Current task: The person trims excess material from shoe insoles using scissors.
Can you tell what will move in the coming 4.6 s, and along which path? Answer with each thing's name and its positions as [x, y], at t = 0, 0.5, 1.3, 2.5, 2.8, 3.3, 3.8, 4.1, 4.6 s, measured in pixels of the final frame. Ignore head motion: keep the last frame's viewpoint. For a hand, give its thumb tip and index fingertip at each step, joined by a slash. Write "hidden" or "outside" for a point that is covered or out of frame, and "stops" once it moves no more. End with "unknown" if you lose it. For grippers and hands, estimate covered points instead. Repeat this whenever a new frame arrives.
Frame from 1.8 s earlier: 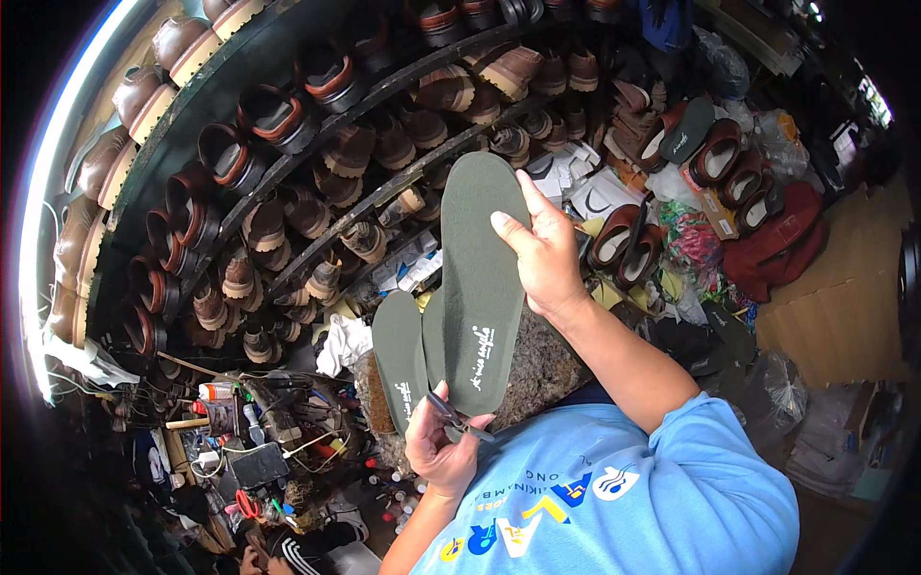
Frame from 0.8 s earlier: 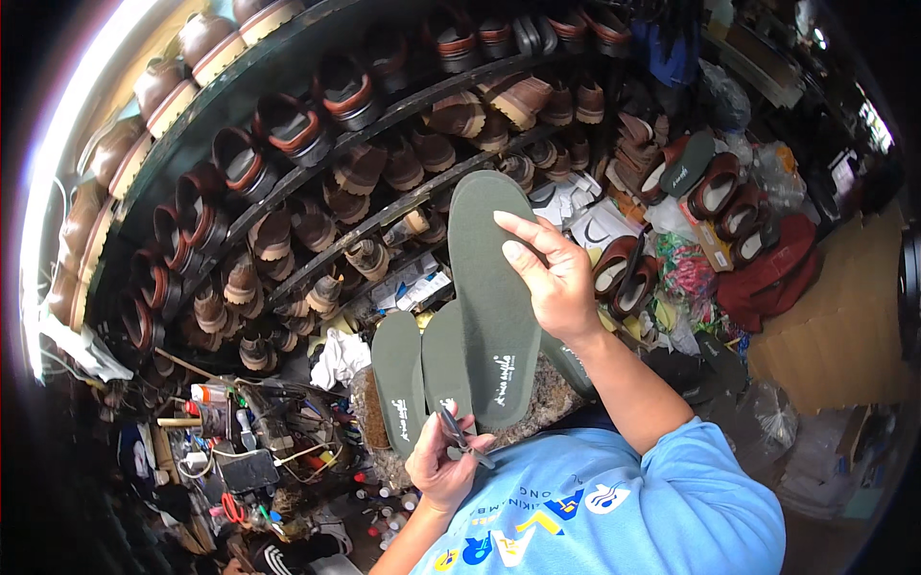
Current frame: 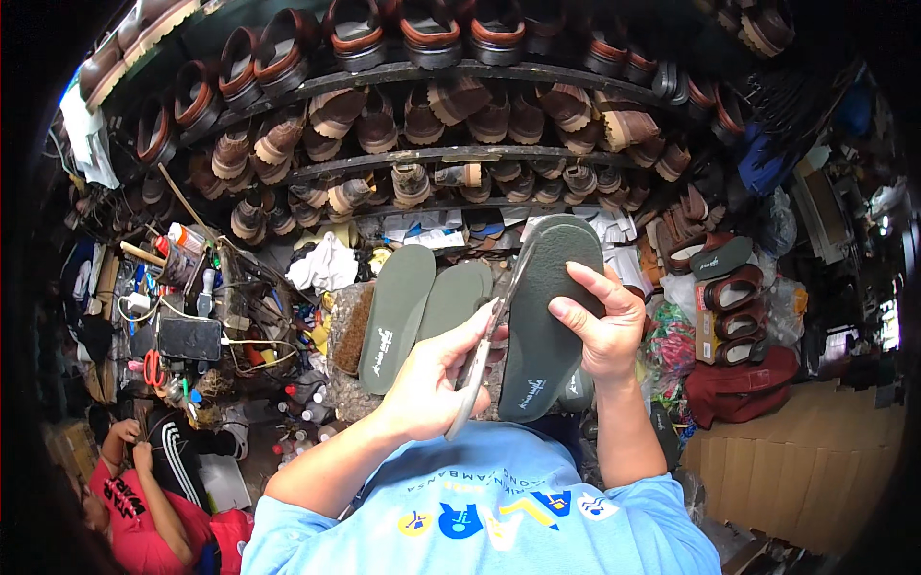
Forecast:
metal scissors: [482, 349] [499, 342] [499, 340] [504, 325] [501, 328] [500, 333] [495, 343] [491, 353] [472, 359]
stacked pair of green insoles: [548, 316] [555, 320] [553, 323] [567, 338] [567, 345] [573, 357] [573, 368] stops
left hand: [487, 393]/[498, 305] [494, 386]/[508, 313] [502, 386]/[509, 310] [495, 382]/[516, 303] [485, 371]/[510, 316] [471, 376]/[504, 317] [456, 385]/[509, 324] [453, 390]/[504, 338] [426, 391]/[470, 352]
right hand: [552, 312]/[566, 269] [560, 317]/[577, 277] [554, 325]/[577, 268] [568, 348]/[578, 297] [570, 352]/[572, 306] [577, 362]/[570, 325] [582, 373]/[567, 344] [584, 381]/[567, 355] [597, 375]/[575, 355]

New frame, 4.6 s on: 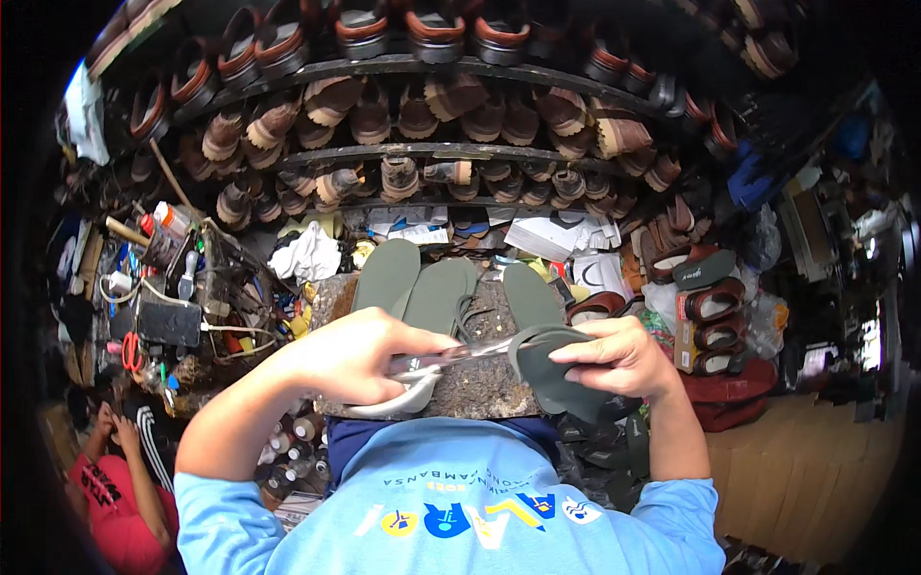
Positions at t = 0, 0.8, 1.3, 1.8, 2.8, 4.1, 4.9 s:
metal scissors: [453, 355] [436, 264] [447, 344] [467, 334] [466, 317] [462, 316] [446, 287]
stacked pair of green insoles: [555, 372] [561, 299] [580, 275] [593, 282] [608, 295] [612, 294] [604, 274]
left hand: [406, 387]/[451, 348] [462, 312]/[442, 257] [425, 400]/[434, 335] [455, 377]/[473, 300] [445, 370]/[479, 298] [440, 356]/[467, 303] [432, 326]/[447, 270]
right hand: [578, 376]/[557, 355] [572, 358]/[554, 292] [531, 274]/[540, 255] [538, 288]/[549, 265] [538, 303]/[560, 264] [527, 320]/[537, 282] [528, 291]/[535, 268]

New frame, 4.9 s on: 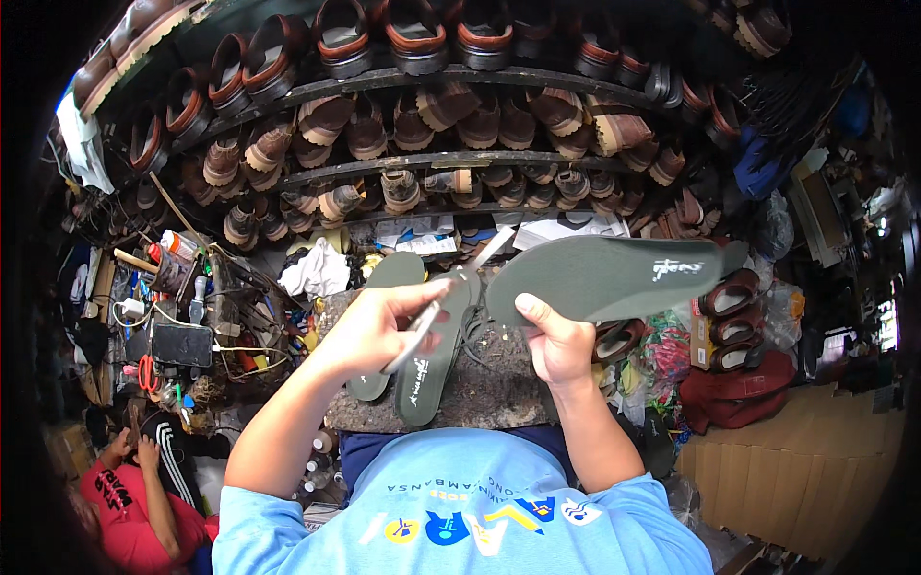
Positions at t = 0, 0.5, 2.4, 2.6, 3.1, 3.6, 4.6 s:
metal scissors: [440, 303] [405, 380] [354, 422] stops
stacked pair of green insoles: [604, 280] [598, 265] [509, 330] [516, 333] [489, 328] [507, 351] [441, 302]
green insole with white logo: [390, 283] [390, 283] [381, 307] [438, 323] [404, 331] [417, 324] hidden
left hand: [433, 341]/[445, 285] [393, 418]/[391, 374] [359, 330]/[357, 299] [440, 377]/[415, 340] [402, 389]/[376, 353] [403, 388]/[385, 364] [433, 383]/[396, 318]
right hand: [527, 301]/[533, 277] [548, 324]/[556, 302] [497, 345]/[493, 337] [502, 352]/[497, 343] [483, 351]/[476, 338] [481, 347]/[476, 347] [439, 345]/[474, 286]

